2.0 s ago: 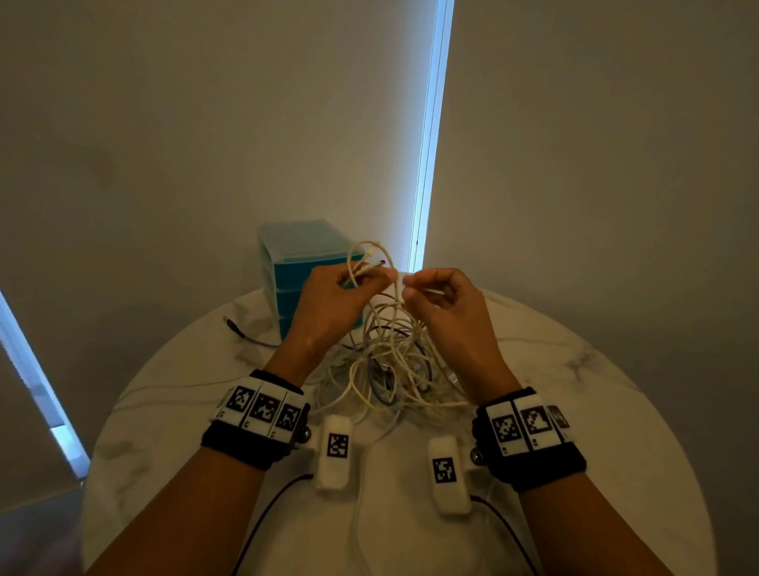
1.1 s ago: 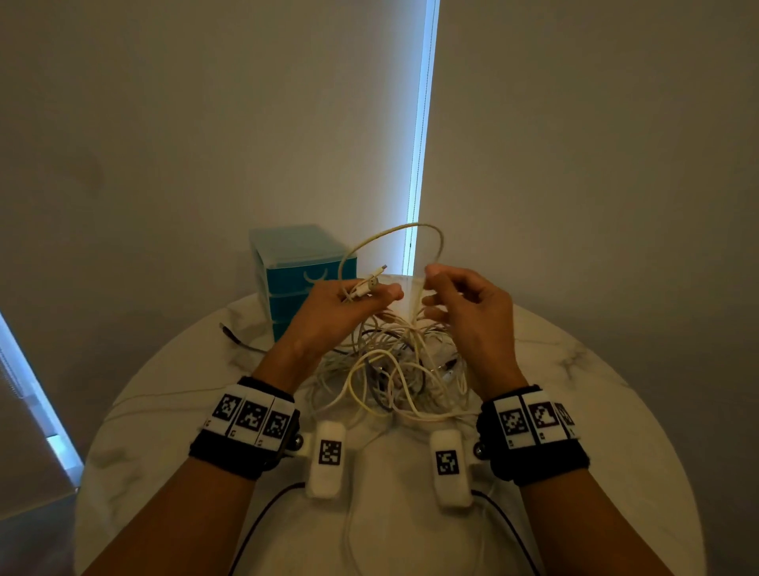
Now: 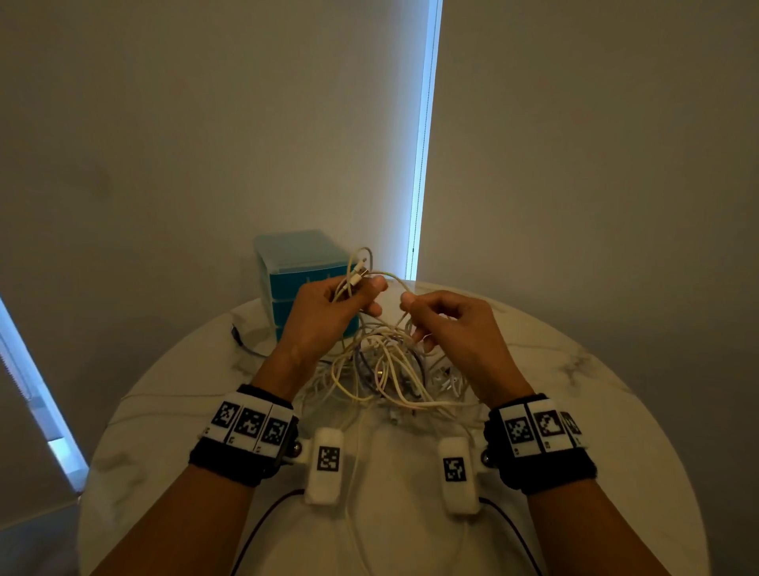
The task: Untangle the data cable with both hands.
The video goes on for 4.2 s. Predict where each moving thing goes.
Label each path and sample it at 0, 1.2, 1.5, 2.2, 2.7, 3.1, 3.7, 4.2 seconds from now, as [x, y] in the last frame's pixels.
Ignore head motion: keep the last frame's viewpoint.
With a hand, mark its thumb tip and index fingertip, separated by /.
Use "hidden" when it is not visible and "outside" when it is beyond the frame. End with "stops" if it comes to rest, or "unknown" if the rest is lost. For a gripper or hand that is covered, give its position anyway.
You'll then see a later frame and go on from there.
white data cable: [370, 271] [365, 237] [438, 261] [392, 280] [318, 279] [348, 300] [299, 340] [47, 341]
tangled pile of cables: [385, 368] [385, 368] [385, 368] [385, 368] [388, 372] [320, 401] stops
left hand: [376, 277]/[381, 284] [386, 282]/[386, 280] [405, 318]/[406, 314] [378, 278]/[380, 280] [304, 246]/[310, 246] [364, 258]/[370, 254] [183, 248]/[194, 258] outside
right hand: [411, 294]/[408, 309] [394, 308]/[393, 311] [456, 268]/[452, 266] [389, 313]/[387, 298] [411, 320]/[399, 334] [367, 283]/[376, 290] [428, 229]/[426, 261] [178, 230]/[180, 187]

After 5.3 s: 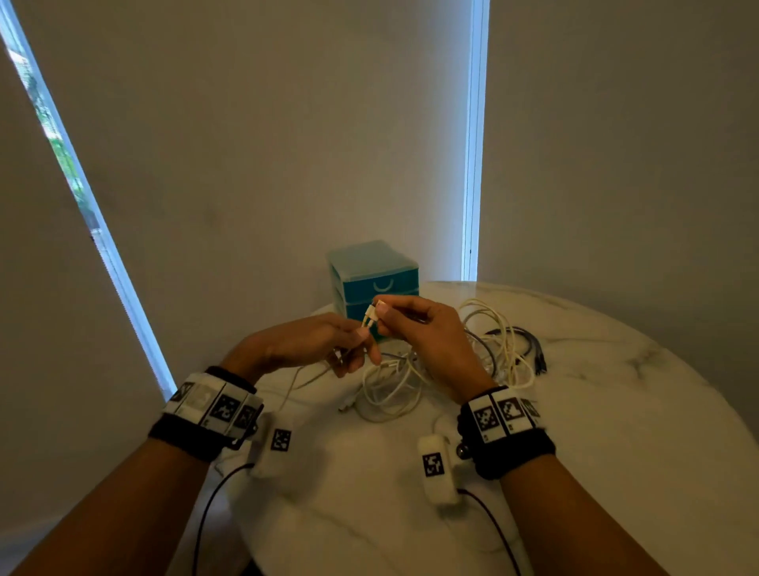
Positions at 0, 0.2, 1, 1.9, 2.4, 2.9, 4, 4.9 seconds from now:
white data cable: [362, 329] [366, 337] [305, 331] [307, 324] [393, 286] [412, 290] [327, 366] [323, 369]
white data cable: hidden hidden hidden hidden hidden [460, 310] [471, 283] [459, 243]
left hand: [370, 330]/[374, 361] [370, 337]/[365, 369] [331, 304]/[336, 329] [241, 340]/[263, 315] [392, 285]/[395, 305] [408, 290]/[416, 309] [455, 293]/[448, 293] [474, 315]/[468, 307]
right hand: [387, 309]/[381, 298] [386, 318]/[377, 305] [340, 280]/[339, 263] [339, 269]/[343, 257] [399, 283]/[404, 268] [473, 306]/[472, 297] [491, 286]/[503, 273] [485, 284]/[495, 277]

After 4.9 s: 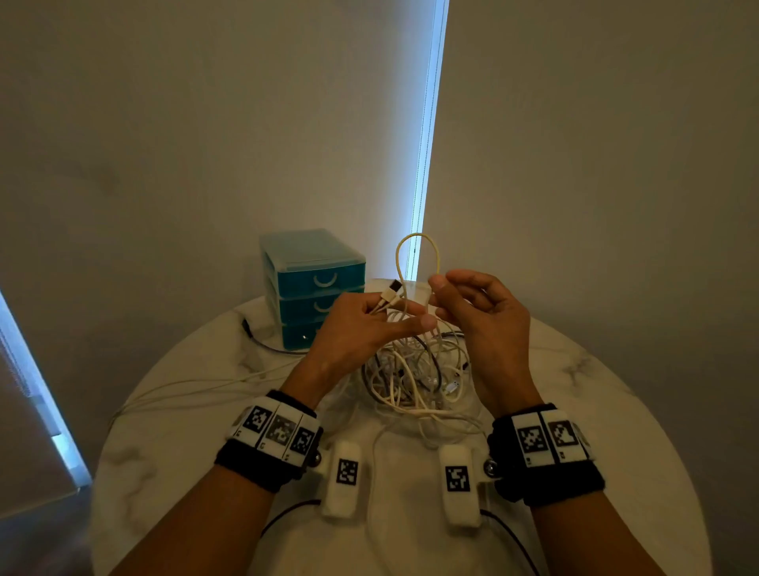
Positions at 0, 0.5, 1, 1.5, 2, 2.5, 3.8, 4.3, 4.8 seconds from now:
white data cable: [243, 379] [208, 382] [213, 384] [202, 382] [188, 383] [202, 379] stops
white data cable: [417, 235] [365, 247] [450, 217] [409, 230] [397, 238] [403, 264] [391, 255] [406, 270] [368, 277]
tangled pile of cables: [415, 371] [415, 371] [415, 371] [415, 371] [415, 371] [392, 386] [398, 369] [398, 369] [391, 379]
left hand: [430, 318]/[422, 309] [379, 274]/[375, 272] [434, 320]/[425, 304] [388, 274]/[385, 278] [383, 270]/[381, 286] [393, 280]/[393, 275] [384, 281]/[380, 295] [404, 304]/[393, 307] [386, 285]/[390, 291]
right hand: [444, 284]/[453, 276] [414, 327]/[418, 312] [456, 274]/[470, 266] [448, 293]/[440, 298] [398, 316]/[404, 307] [379, 313]/[378, 311] [409, 285]/[405, 285] [428, 275]/[425, 266] [384, 307]/[382, 309]

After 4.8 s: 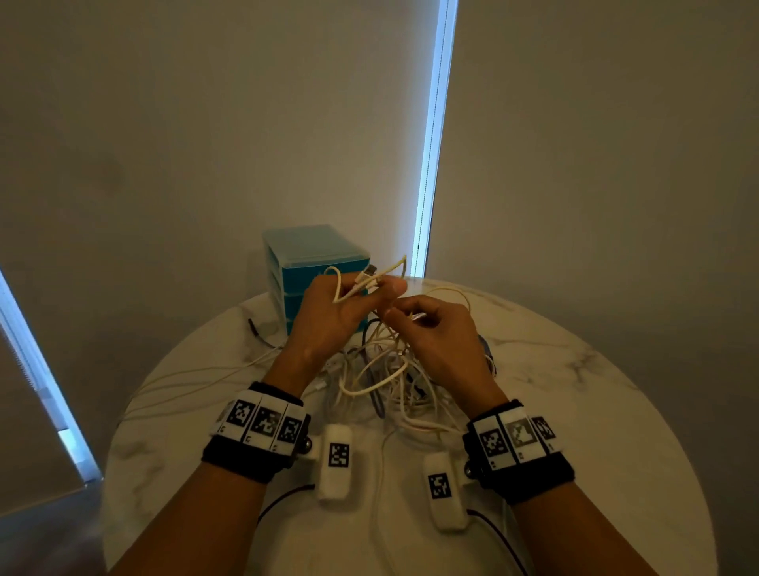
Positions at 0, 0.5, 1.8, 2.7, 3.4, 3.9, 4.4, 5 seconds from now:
white data cable: [208, 374] [184, 375] [313, 263] [171, 368] [42, 311] outside [146, 390] [165, 394]
white data cable: [374, 273] [399, 232] [395, 245] [341, 271] [279, 295] [124, 141] [229, 273] [268, 293]
tangled pile of cables: [397, 374] [404, 366] [382, 381] stops
left hand: [392, 281]/[396, 286] [370, 283]/[358, 282] [317, 256]/[320, 280] [281, 236]/[302, 245] [35, 154]/[55, 176] outside [226, 274]/[230, 301] [249, 281]/[261, 317]
right hand: [390, 303]/[388, 305] [436, 286]/[432, 299] [453, 287]/[448, 300] [404, 303]/[409, 290] [339, 270]/[342, 270] [170, 209]/[158, 185] [225, 296]/[216, 232] [254, 302]/[269, 288]

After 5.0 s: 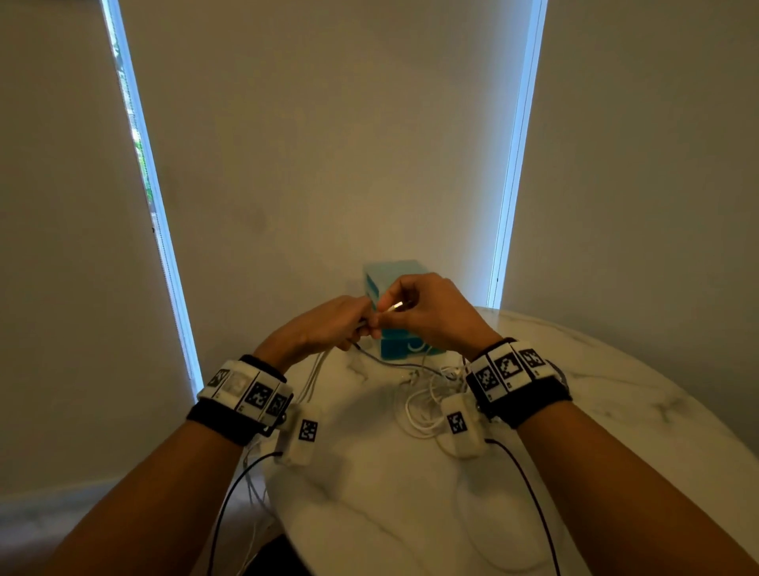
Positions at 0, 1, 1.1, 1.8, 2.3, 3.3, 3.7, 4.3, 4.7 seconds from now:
white data cable: [313, 378] [301, 364] [312, 342] [441, 316] [332, 358] [323, 364] [324, 361] [337, 360] [337, 361]
white data cable: [382, 314] [325, 346] [341, 327] [398, 321] [439, 316] [421, 319] [409, 308] [432, 320] [396, 308]
white data cable: hidden hidden hidden hidden hidden [476, 308] [470, 284] [454, 244] [410, 266]
left hand: [368, 304]/[375, 331] [245, 406]/[243, 411] [247, 371]/[245, 376] [449, 278]/[459, 322] [440, 290]/[434, 324] [449, 311]/[442, 325] [435, 296]/[433, 306] [466, 315]/[461, 312] [424, 289]/[419, 290]
right hand: [373, 319]/[383, 310] [379, 301]/[383, 300] [388, 301]/[392, 302] [435, 322]/[432, 315] [500, 322]/[500, 322] [510, 322]/[512, 318] [510, 320]/[511, 316] [491, 338]/[488, 336] [482, 360]/[479, 355]

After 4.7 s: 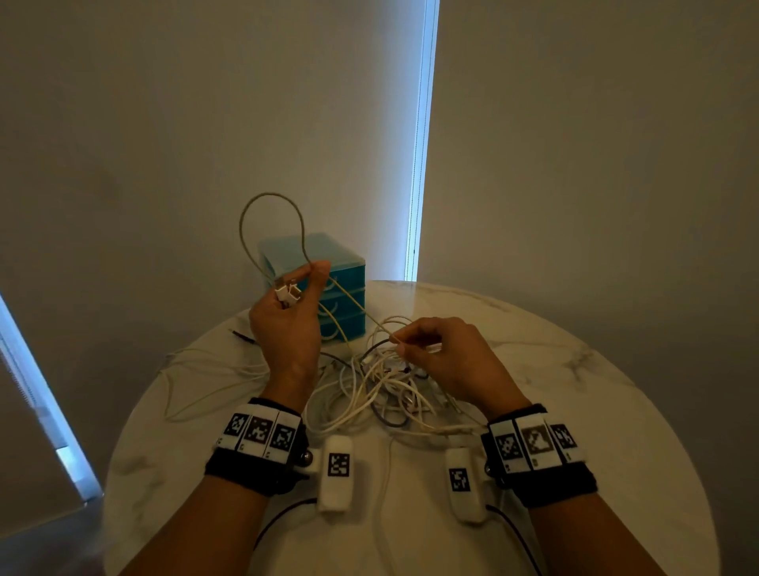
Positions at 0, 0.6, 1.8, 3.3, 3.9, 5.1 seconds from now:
white data cable: [208, 374] [215, 376] [209, 378] [210, 375] [210, 371] [274, 201]
white data cable: [288, 293] [337, 308] [306, 286] [323, 295] [338, 288] [274, 201]
white data cable: [302, 238] [341, 246] [326, 236] [376, 304] [386, 306] [327, 223]
left hand: [322, 266]/[316, 267] [381, 298]/[376, 300] [337, 264]/[345, 270] [356, 274]/[367, 277] [341, 264]/[365, 287] [327, 195]/[331, 207]
right hand: [400, 345]/[396, 339] [406, 331]/[401, 315] [357, 361]/[364, 329] [374, 332]/[375, 330] [397, 303]/[392, 295] [389, 197]/[373, 182]

